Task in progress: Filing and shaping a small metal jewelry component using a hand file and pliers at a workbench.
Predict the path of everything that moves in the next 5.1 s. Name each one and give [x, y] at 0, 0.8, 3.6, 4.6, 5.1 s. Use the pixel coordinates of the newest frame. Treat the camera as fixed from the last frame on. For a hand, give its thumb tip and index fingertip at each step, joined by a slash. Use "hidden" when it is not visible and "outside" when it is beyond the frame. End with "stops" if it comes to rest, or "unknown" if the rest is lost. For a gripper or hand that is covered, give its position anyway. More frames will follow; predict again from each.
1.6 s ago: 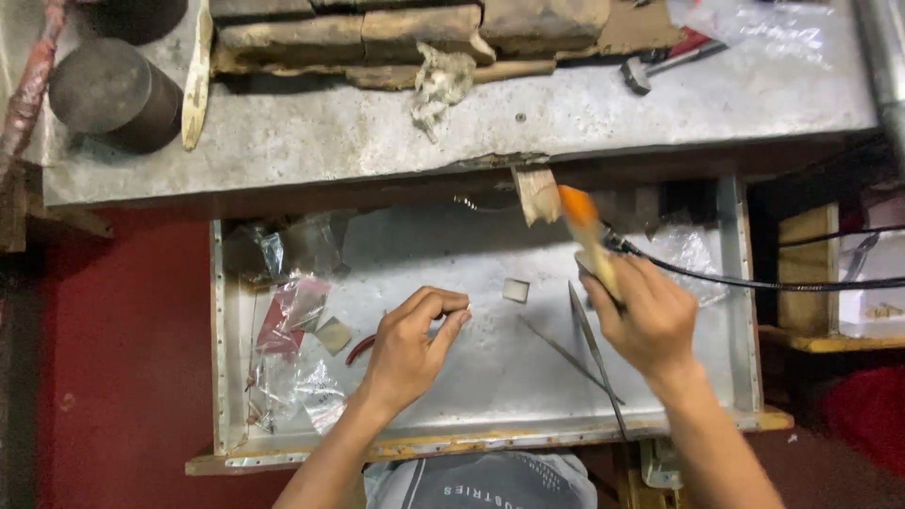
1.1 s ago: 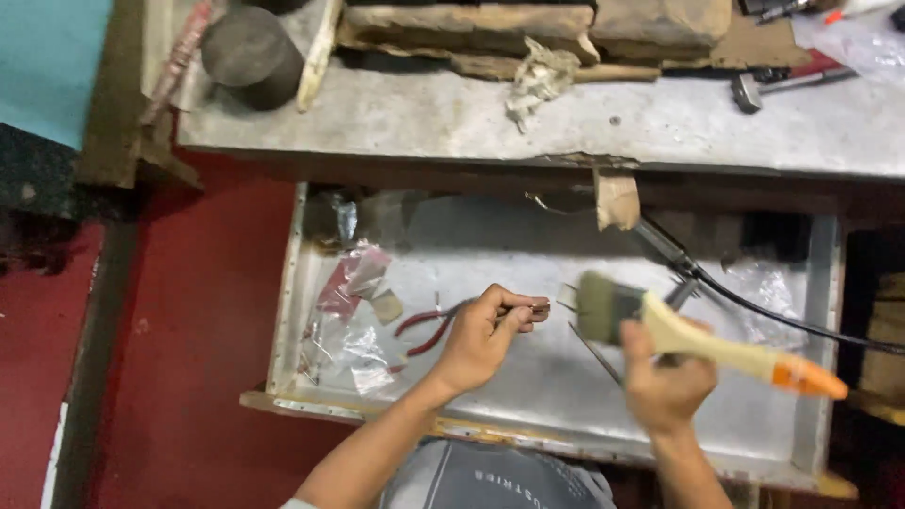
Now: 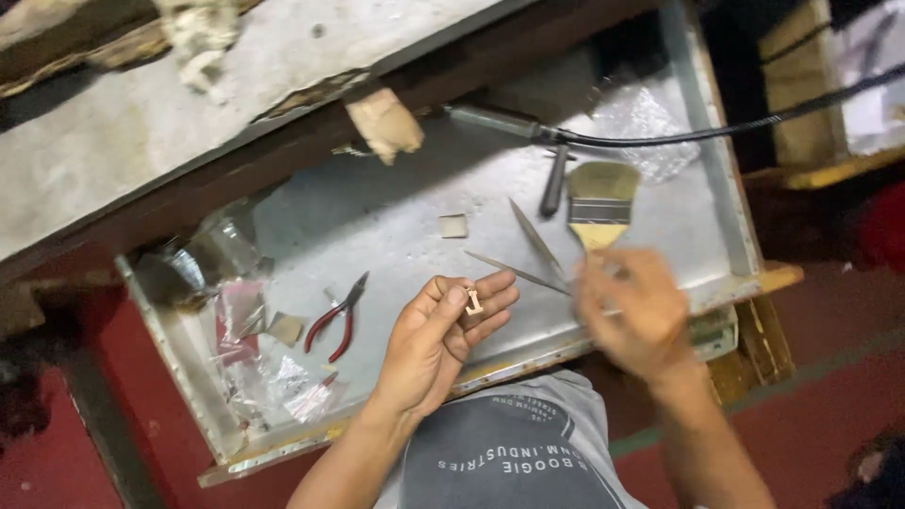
left hand: [460, 288]/[469, 293] [424, 283]/[431, 267] [456, 282]/[444, 247] [441, 325]/[438, 293] [473, 324]/[471, 309]
right hand: [579, 281]/[577, 274] [715, 321]/[718, 322] [729, 320]/[714, 322] unknown

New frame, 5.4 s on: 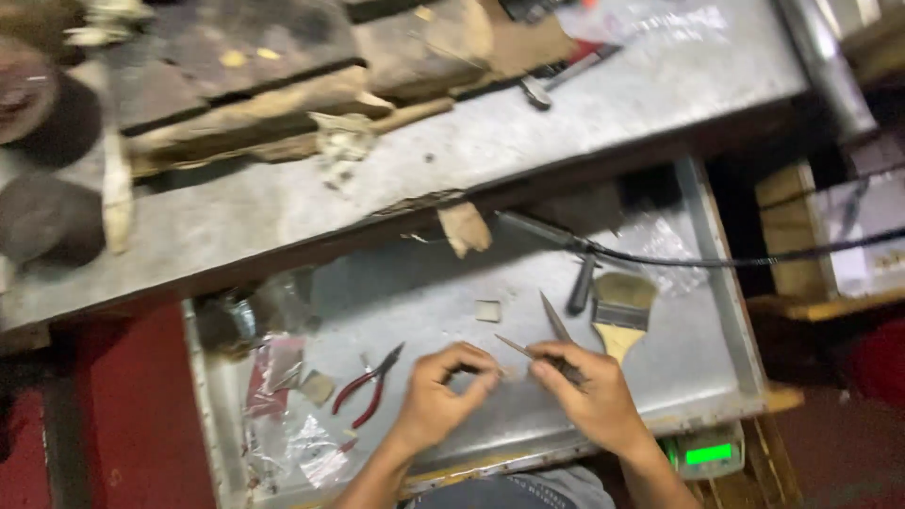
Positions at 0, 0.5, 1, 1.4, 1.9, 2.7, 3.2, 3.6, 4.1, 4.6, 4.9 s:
large pointed hand file: [563, 334] [574, 345] [492, 296] [463, 267] [493, 284] [470, 261] [496, 287] [480, 277] [483, 274] [475, 273] [486, 282]
small gold-colored metal jewelry component: [506, 373] [444, 260] [446, 255] [443, 257] [448, 252] [448, 256] [449, 249] stops
left hand: [491, 373]/[491, 370] [439, 271]/[433, 270] [443, 263]/[436, 262] [444, 256]/[440, 260] [445, 256]/[441, 257] [446, 258]/[444, 253] [441, 251]/[441, 246] stops
right hand: [539, 368]/[535, 356] [578, 366]/[580, 349] [514, 320]/[505, 302] [504, 296]/[480, 278] [515, 305]/[494, 288] [502, 291]/[484, 276] [517, 307]/[501, 295] [509, 298]/[485, 285] [511, 297]/[485, 282] [511, 302]/[486, 287] [515, 304]/[488, 289]

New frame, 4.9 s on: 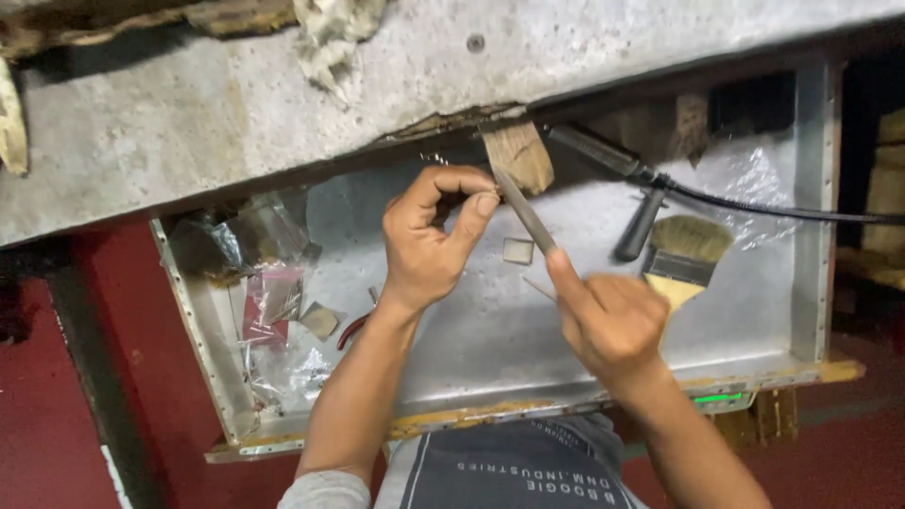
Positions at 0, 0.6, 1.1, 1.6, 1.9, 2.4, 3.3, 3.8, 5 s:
large pointed hand file: [540, 236] [560, 250] [519, 206] [555, 247] [553, 250] [525, 209] [559, 254] [519, 200] [549, 244]
right hand: [578, 273]/[546, 252] [589, 276]/[563, 261] [568, 255]/[534, 233] [586, 276]/[559, 257] [581, 273]/[553, 255] [567, 253]/[539, 236] [582, 280]/[560, 264] [562, 250]/[533, 229] [578, 279]/[551, 259]

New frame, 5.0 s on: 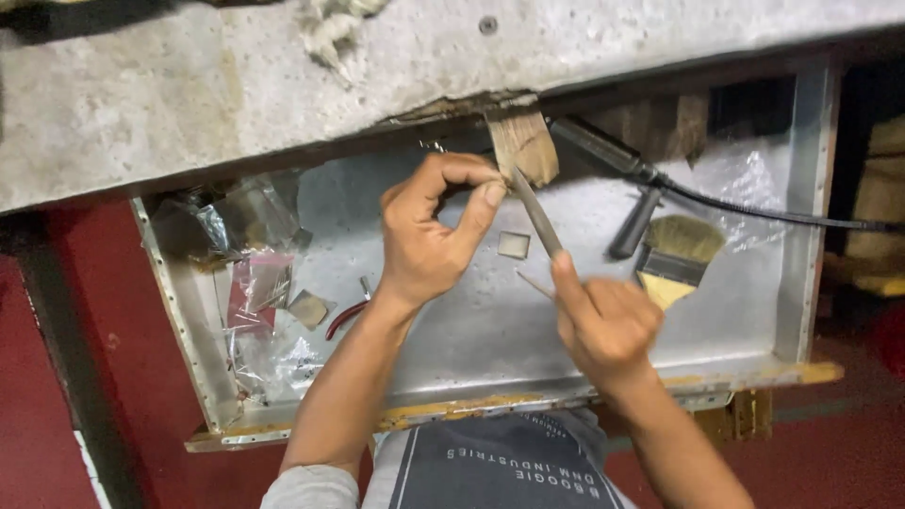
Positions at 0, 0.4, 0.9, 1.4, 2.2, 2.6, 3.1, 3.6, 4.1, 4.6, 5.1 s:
large pointed hand file: [549, 238] [577, 239] [545, 241] [541, 217] [521, 190] [536, 210] [546, 228] [528, 201] [553, 232] [523, 197] [560, 235]
small gold-colored metal jewelry component: [508, 184] [499, 185] [504, 204] [507, 203] [506, 195] [508, 195] [507, 192] [509, 197] stops
left hand: [495, 183]/[496, 181] [480, 191]/[478, 185] [495, 192]/[497, 194] [498, 193]/[496, 197] [501, 188]/[495, 202] stops
right hand: [577, 275]/[551, 253] [592, 290]/[592, 267] [580, 280]/[563, 258] [588, 263]/[561, 236] [574, 246]/[543, 221] [581, 260]/[552, 238] [583, 269]/[557, 248] [576, 252]/[547, 230] [590, 269]/[565, 249] [574, 249]/[548, 227] [594, 271]/[568, 250]

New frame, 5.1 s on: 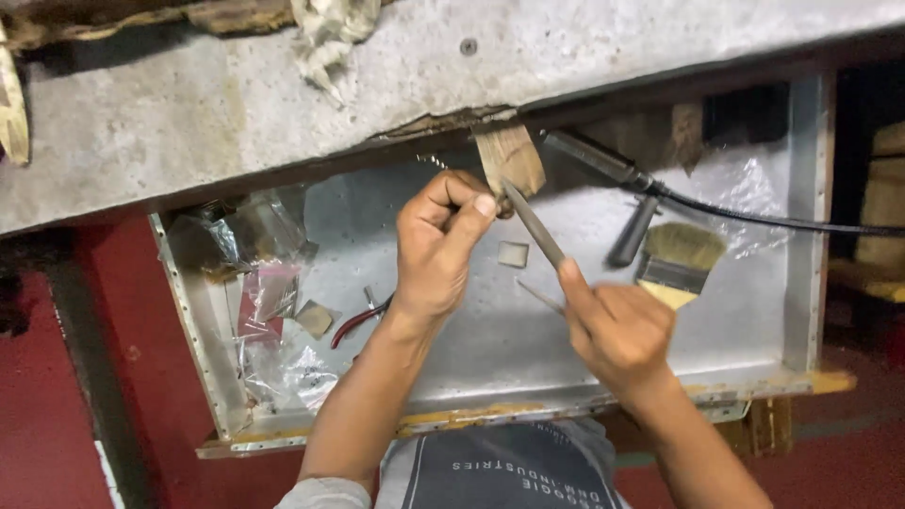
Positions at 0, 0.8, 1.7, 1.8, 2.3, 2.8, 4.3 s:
large pointed hand file: [547, 246] [503, 205] [549, 250] [512, 211] [543, 245] [516, 208] [560, 283]
small gold-colored metal jewelry component: [499, 205] [492, 210] [495, 207] [493, 207] [493, 206] [495, 211] [536, 299]
left hand: [489, 201]/[483, 219] [487, 200]/[483, 218] [487, 204]/[482, 222] [485, 203]/[481, 220] [486, 202]/[481, 220] [485, 202]/[482, 218] [531, 327]/[525, 270]
right hand: [582, 280]/[554, 260] [557, 255]/[521, 233] [586, 283]/[555, 263] [562, 262]/[530, 242] [574, 274]/[549, 258] [560, 255]/[536, 238] [545, 306]/[548, 288]

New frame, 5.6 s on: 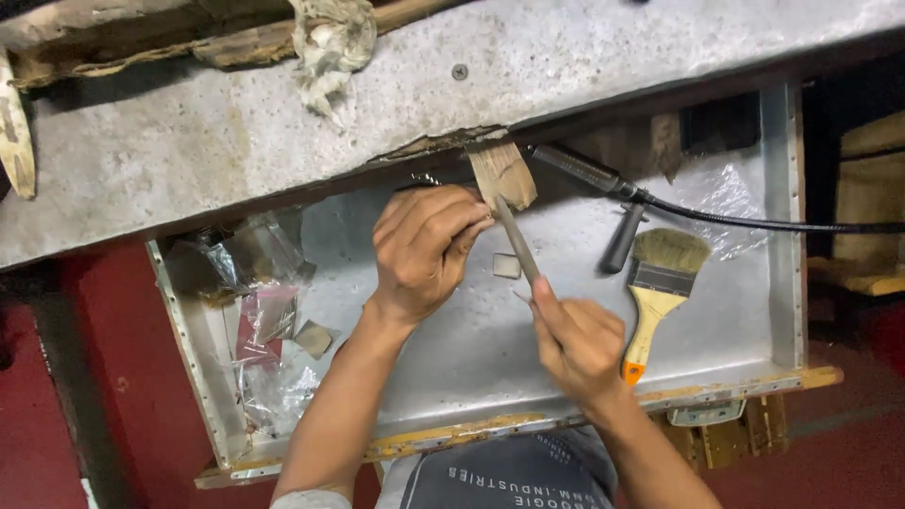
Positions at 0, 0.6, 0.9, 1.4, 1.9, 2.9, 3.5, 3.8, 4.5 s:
wide paintbrush with orange-tipped handle: [656, 300] [656, 300] [656, 300] [656, 300] [656, 300] [656, 300] [656, 300] [656, 300] [685, 293]
large pointed hand file: [527, 264] [517, 246] [510, 232] [506, 231] [520, 253] [530, 261] [597, 321] [596, 350] [596, 350]
small gold-colored metal jewelry component: [493, 216] [491, 212] [492, 210] [490, 213] [491, 213] [495, 216] [475, 278] [469, 318] [455, 304]
left hand: [494, 211]/[489, 207] [493, 214]/[487, 209] [490, 215]/[485, 207] [491, 213]/[487, 210] [490, 215]/[486, 213] [490, 215]/[486, 212] [458, 280]/[456, 270] [448, 318]/[451, 304] [443, 305]/[441, 298]
right hand: [538, 292]/[529, 271] [540, 284]/[527, 265] [537, 276]/[524, 256] [543, 278]/[526, 261] [543, 282]/[530, 265] [550, 284]/[539, 270] [610, 357]/[606, 330] [719, 341]/[644, 279] [696, 283]/[673, 268]

